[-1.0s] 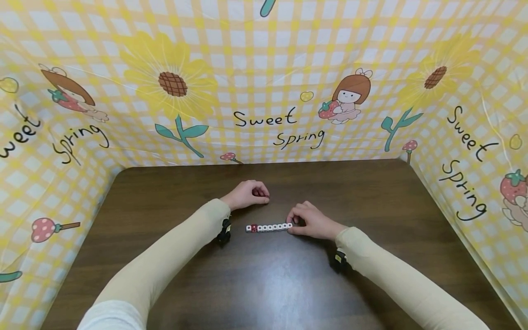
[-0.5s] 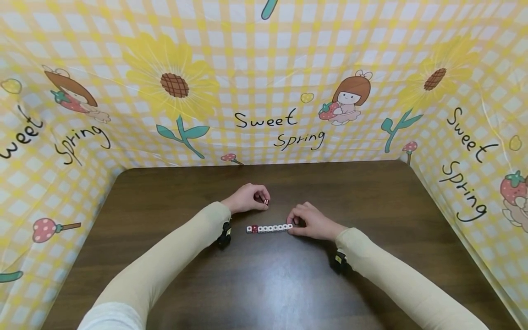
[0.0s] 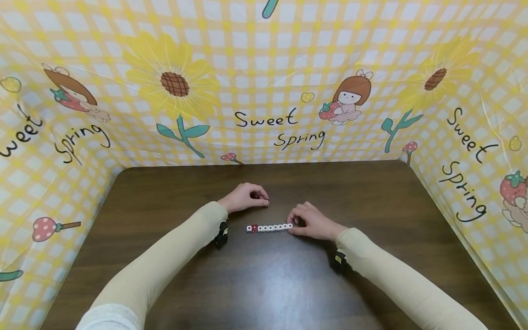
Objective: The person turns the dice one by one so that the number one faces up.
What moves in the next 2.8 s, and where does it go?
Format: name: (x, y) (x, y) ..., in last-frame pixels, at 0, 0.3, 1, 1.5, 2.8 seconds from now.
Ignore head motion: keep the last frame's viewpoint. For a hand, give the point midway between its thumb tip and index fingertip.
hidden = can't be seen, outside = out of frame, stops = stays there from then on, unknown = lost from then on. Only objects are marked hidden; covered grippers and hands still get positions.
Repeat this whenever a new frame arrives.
red die: (266, 201) (267, 203) (265, 205) (265, 204) (242, 228)
left hand: (260, 202) (259, 204) (258, 206) (258, 206) (235, 229)

